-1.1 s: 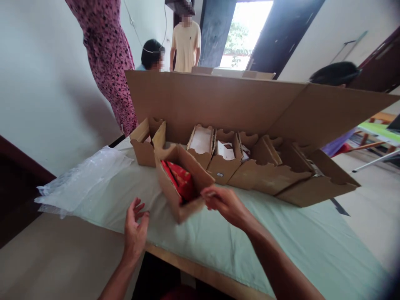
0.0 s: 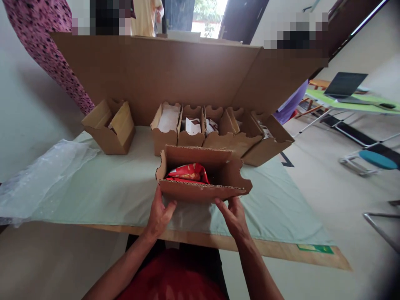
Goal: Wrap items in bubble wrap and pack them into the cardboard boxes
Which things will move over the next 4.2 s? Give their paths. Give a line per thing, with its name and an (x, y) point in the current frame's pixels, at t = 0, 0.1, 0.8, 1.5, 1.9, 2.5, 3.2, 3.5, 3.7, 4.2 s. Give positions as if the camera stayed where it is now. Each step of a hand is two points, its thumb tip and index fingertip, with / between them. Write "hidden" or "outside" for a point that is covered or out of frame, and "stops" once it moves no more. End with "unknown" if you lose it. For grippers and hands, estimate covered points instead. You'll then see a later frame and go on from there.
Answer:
cardboard box with red snack bags: (201, 177) (201, 174) (198, 171) (202, 159) stops
large-bubble wrap sheet: hidden hidden hidden hidden hidden hidden (42, 170) (41, 169) (43, 169) (33, 175)
left hand: (174, 199)/(167, 181) (175, 198)/(167, 179) (170, 201)/(163, 186) (168, 192)/(167, 184) (168, 191)/(168, 184) (170, 187)/(166, 172) (120, 177)/(115, 166) (58, 179)/(46, 175) (58, 180)/(51, 175) (39, 180)/(46, 180)
right hand: (217, 196)/(218, 190) (217, 192)/(219, 185) (211, 199)/(215, 192) (209, 204)/(218, 190) (210, 204)/(217, 190) (211, 195)/(221, 186) unknown

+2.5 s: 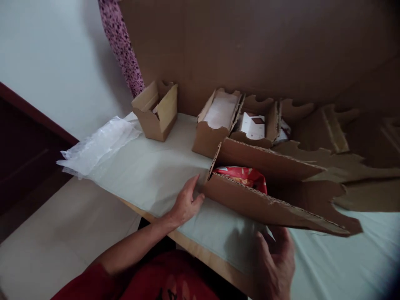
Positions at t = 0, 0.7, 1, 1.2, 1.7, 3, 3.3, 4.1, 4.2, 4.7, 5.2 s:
large-bubble wrap sheet: hidden (94, 145) (96, 142) (97, 142) (90, 146) (215, 218) (221, 216) (204, 226) (203, 227) (203, 230) (188, 223)
left hand: (201, 195)/(200, 175) (152, 167)/(150, 154) (106, 153)/(99, 147) (106, 153)/(103, 148) (94, 151)/(99, 151) (191, 228)/(198, 231) (194, 222)/(206, 219) (168, 217)/(170, 198) (179, 232)/(186, 216) (203, 257)/(211, 244) (182, 233)/(189, 227)

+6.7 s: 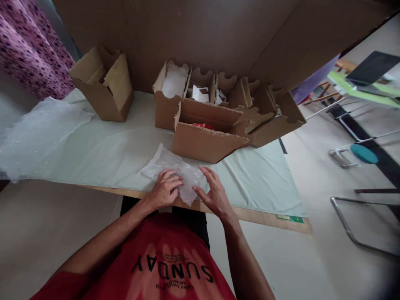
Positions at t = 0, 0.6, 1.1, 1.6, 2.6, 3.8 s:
large-bubble wrap sheet: (175, 172) (171, 171) (168, 172) (171, 170) (163, 187) (186, 198)
left hand: (175, 187)/(184, 185) (175, 204)/(181, 186) (160, 183)/(161, 176) (165, 187)/(169, 174) (164, 193)/(168, 185) (180, 202)/(184, 175)
right hand: (196, 187)/(199, 168) (191, 196)/(182, 193) (172, 176)/(173, 174) (173, 185)/(173, 170) (174, 201)/(169, 201) (184, 206)/(183, 171)

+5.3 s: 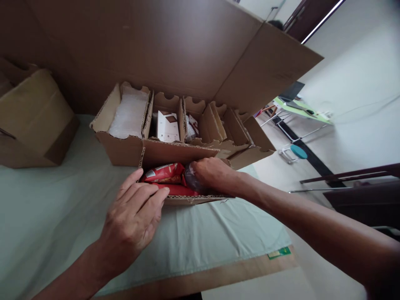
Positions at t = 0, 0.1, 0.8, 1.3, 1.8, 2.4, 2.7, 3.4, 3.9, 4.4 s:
cardboard box with red snack bags: (184, 175) (184, 175) (184, 175) (180, 179) (175, 204) (195, 212) (191, 213) (37, 239) (26, 191) (49, 152)
large-bubble wrap sheet: hidden (194, 178) (200, 177) (200, 177) (201, 198) (233, 211) (233, 205) (79, 192) (34, 157) (58, 126)
left hand: (158, 197)/(169, 192) (157, 197)/(169, 192) (143, 205)/(145, 185) (153, 207)/(142, 176) (127, 237)/(133, 199) outside/(93, 215) outside/(87, 221) outside (65, 265)/(17, 251) (73, 210)/(36, 192)

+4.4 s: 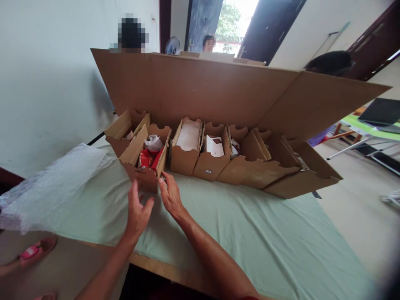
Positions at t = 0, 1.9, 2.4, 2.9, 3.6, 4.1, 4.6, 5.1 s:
cardboard box with red snack bags: (148, 157) (161, 133) stops
cardboard box with assorted snack packets: (126, 132) (126, 132) (162, 173) (187, 178) stops
large-bubble wrap sheet: (153, 143) (165, 128) stops
small-bubble wrap sheet: (50, 187) (50, 187) (50, 187) (50, 187) (49, 182) (45, 169) (146, 239) (200, 250)
left hand: (152, 195)/(137, 178) (85, 150)/(84, 143) (118, 169)/(128, 162) (144, 179)/(148, 171) (89, 173)/(88, 172) (50, 169)/(61, 168) (149, 265)/(157, 262) (169, 252)/(176, 233)
right hand: (159, 179)/(158, 172) (162, 205)/(170, 185) (165, 203)/(180, 178) (196, 200)/(202, 186) (208, 216)/(210, 209) (209, 217)/(210, 210) (186, 237)/(183, 223) (245, 264)/(243, 260)

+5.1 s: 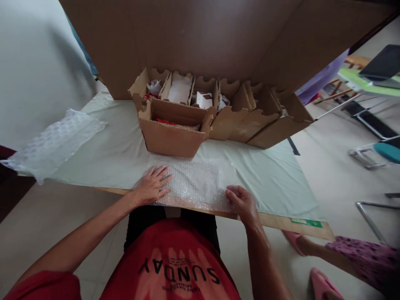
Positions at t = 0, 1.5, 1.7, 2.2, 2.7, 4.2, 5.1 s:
left hand: (169, 189)/(174, 178) (174, 187)/(178, 173) (166, 186)/(169, 171) (173, 184)/(178, 167) (170, 182)/(173, 168) unknown
right hand: (226, 190)/(226, 189) (205, 184)/(204, 172) (231, 185)/(232, 174) (214, 184)/(214, 167) (219, 185)/(218, 171) (231, 195)/(232, 199) (229, 189)/(235, 184)

